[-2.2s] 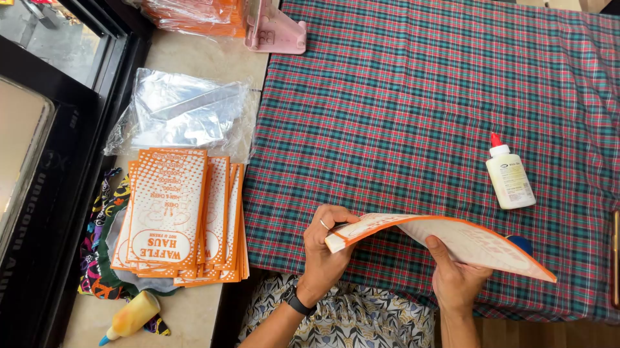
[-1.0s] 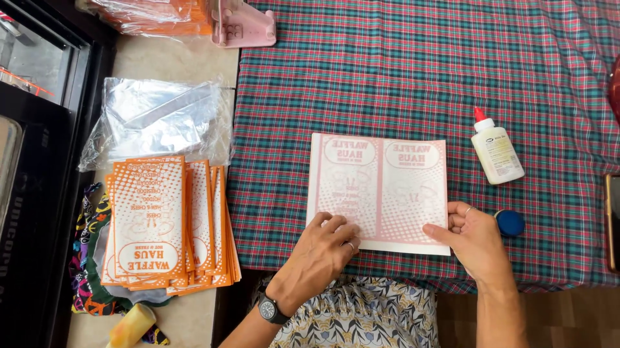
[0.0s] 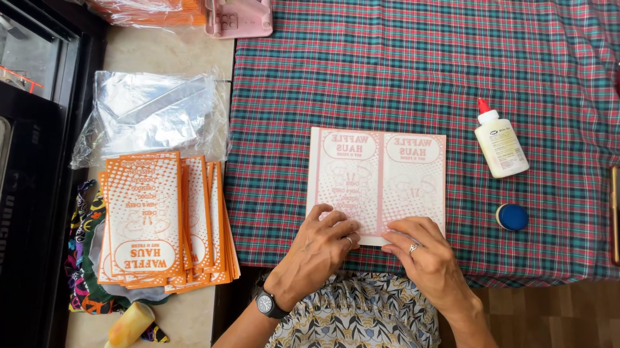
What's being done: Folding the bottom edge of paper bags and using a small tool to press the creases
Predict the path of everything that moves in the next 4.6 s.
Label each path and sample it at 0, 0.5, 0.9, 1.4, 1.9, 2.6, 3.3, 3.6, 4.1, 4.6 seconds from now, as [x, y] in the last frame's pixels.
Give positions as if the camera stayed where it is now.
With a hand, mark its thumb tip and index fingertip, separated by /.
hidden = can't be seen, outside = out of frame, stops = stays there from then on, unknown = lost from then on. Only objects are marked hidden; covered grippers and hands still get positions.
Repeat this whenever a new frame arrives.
left hand: [362, 240]/[354, 243] [362, 240]/[356, 240] [362, 241]/[358, 240] [363, 236]/[356, 237] [343, 241]/[354, 227] [319, 226]/[315, 224] [319, 222]/[311, 226] [319, 221]/[311, 226] [319, 223]/[310, 226] [337, 242]/[344, 228]
right hand: [382, 248]/[384, 234] [384, 246]/[383, 232] [384, 246]/[383, 232] [386, 238]/[382, 230] [380, 237]/[380, 234] [378, 240]/[383, 233] [379, 232]/[386, 230] stops

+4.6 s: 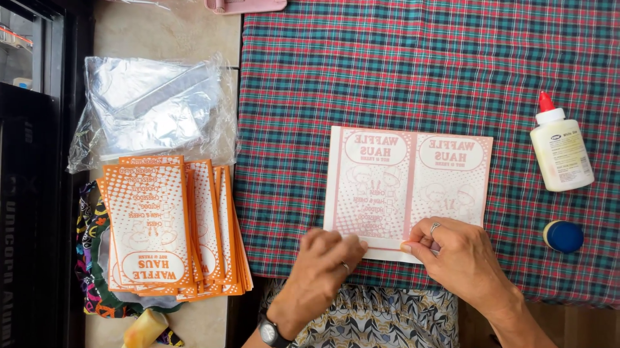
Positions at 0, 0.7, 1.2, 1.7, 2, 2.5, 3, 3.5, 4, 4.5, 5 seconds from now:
small round blue creasing tool: [564, 237] [564, 237] [564, 237] [564, 237] [564, 237] [562, 238] [441, 259] [455, 256] [405, 253] [366, 245] hidden
left hand: [356, 261]/[365, 244] [396, 305]/[391, 249] [400, 307]/[403, 251] [395, 306]/[403, 251] [392, 304]/[402, 249] [386, 299]/[401, 249] [387, 299]/[400, 249] [386, 298]/[397, 249] [386, 302]/[379, 239] [393, 302]/[378, 243] [332, 256]/[332, 240]
right hand: [403, 246]/[417, 247] [425, 255]/[432, 250] [428, 251]/[435, 246] [451, 255]/[457, 253] [447, 254]/[459, 251] [535, 241]/[561, 228] [429, 273]/[436, 259] [442, 270]/[451, 257] [394, 274]/[415, 239] [383, 269]/[390, 250] [395, 262]/[391, 252]

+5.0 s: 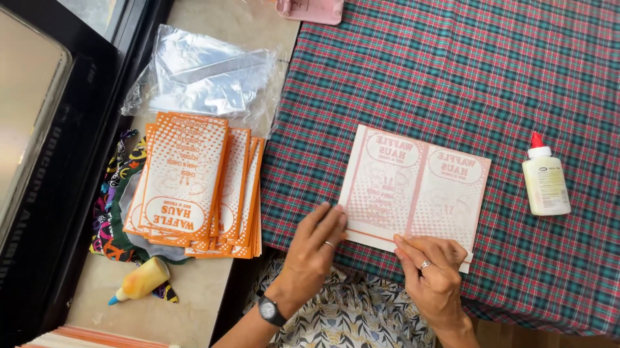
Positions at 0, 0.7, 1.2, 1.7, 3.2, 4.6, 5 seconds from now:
orange and white Waffle Haus paper bag sheet: [418, 194] [418, 195] [420, 193] [419, 198] [414, 180] stops
left hand: [340, 236]/[344, 219] [306, 207]/[327, 195] [347, 225]/[337, 231] [354, 219]/[344, 224] [388, 244]/[396, 252] [436, 242]/[428, 236] [435, 242]/[429, 235]
right hand: [396, 250]/[395, 239] [396, 249]/[396, 237] [391, 247]/[398, 241] [357, 231]/[367, 226] [448, 257]/[451, 254] [451, 251]/[455, 251] [450, 249]/[456, 253]

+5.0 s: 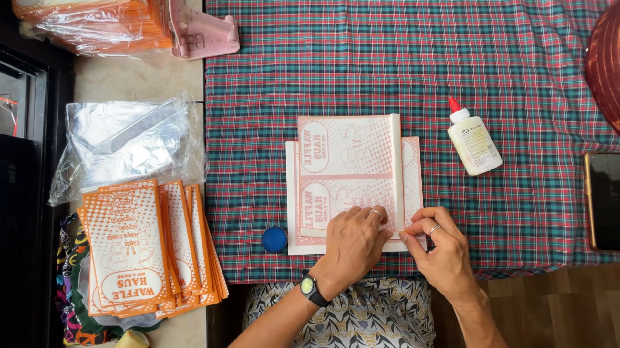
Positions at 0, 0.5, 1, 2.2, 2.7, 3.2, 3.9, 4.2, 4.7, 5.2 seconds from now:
small round blue creasing tool: [274, 239] [274, 239] hidden hidden hidden [267, 241] [277, 238] [306, 242] hidden hidden
left hand: [388, 229]/[381, 225] [388, 232]/[382, 221] [323, 237]/[308, 237] [305, 230]/[299, 221] [300, 243]/[319, 238] [286, 243]/[271, 227] [290, 247]/[284, 226] [313, 246]/[319, 233] [331, 248]/[337, 237] [338, 246]/[337, 234]
right hand: [404, 232]/[410, 234] [415, 252]/[402, 248] [390, 262]/[381, 242] [381, 259]/[374, 238] [382, 260]/[373, 236] [381, 261]/[371, 236] [381, 261]/[372, 237] [381, 259]/[371, 237] [411, 262]/[403, 234] [412, 262]/[402, 230]

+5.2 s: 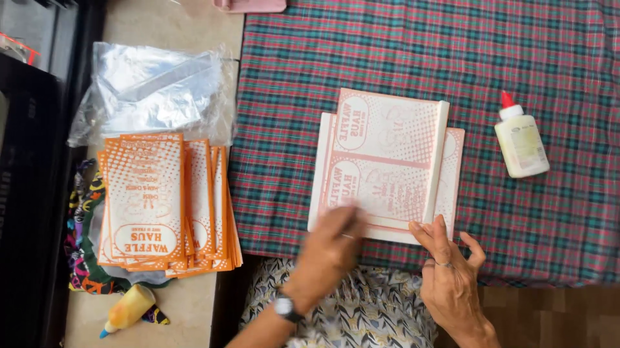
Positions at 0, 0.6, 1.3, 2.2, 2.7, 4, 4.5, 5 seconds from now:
orange and white Waffle Haus paper bag sheet: [387, 159] [386, 161] [386, 163] [371, 161] [370, 168] [354, 241] [366, 241] [367, 253]
small round blue creasing tool: hidden [398, 234] [426, 239] [448, 100] stops
left hand: [363, 229]/[364, 216] [389, 255]/[382, 219] [379, 250]/[369, 218] [392, 247]/[403, 239] [394, 244]/[390, 259] [397, 228]/[404, 195] [396, 216]/[393, 207] [391, 212]/[388, 212]
right hand: [436, 256]/[436, 221] [394, 255]/[398, 228] [410, 245]/[424, 232] [428, 103]/[465, 90] [435, 191]/[436, 190] [410, 245]/[411, 225] [416, 262]/[417, 237] [418, 270]/[420, 264]

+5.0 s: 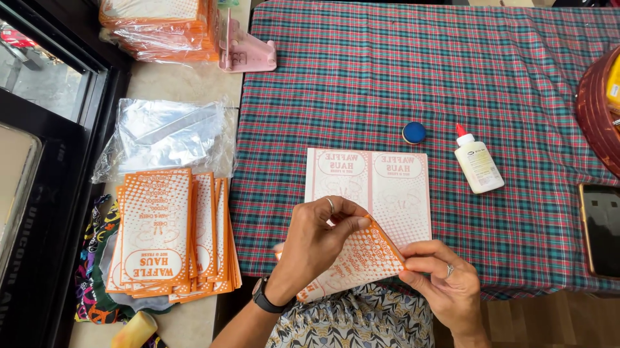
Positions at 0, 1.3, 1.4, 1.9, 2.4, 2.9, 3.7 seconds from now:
orange and white Waffle Haus paper bag sheet: [354, 259] [372, 196] [367, 200] stops
small round blue creasing tool: [414, 132] [414, 132] [414, 132] [414, 132] [414, 132] [386, 202] [394, 186]
left hand: [369, 220]/[366, 220] [343, 247]/[348, 237] [339, 250]/[346, 241] [346, 251]/[346, 245] [349, 239]/[352, 234] [348, 238]/[350, 234] [349, 234]/[350, 235]
right hand: [400, 273]/[401, 268] [397, 249]/[397, 244] [391, 251]/[385, 247] [390, 254]/[382, 246] [392, 244]/[386, 235] [379, 210]/[381, 197] [380, 190]/[391, 175]

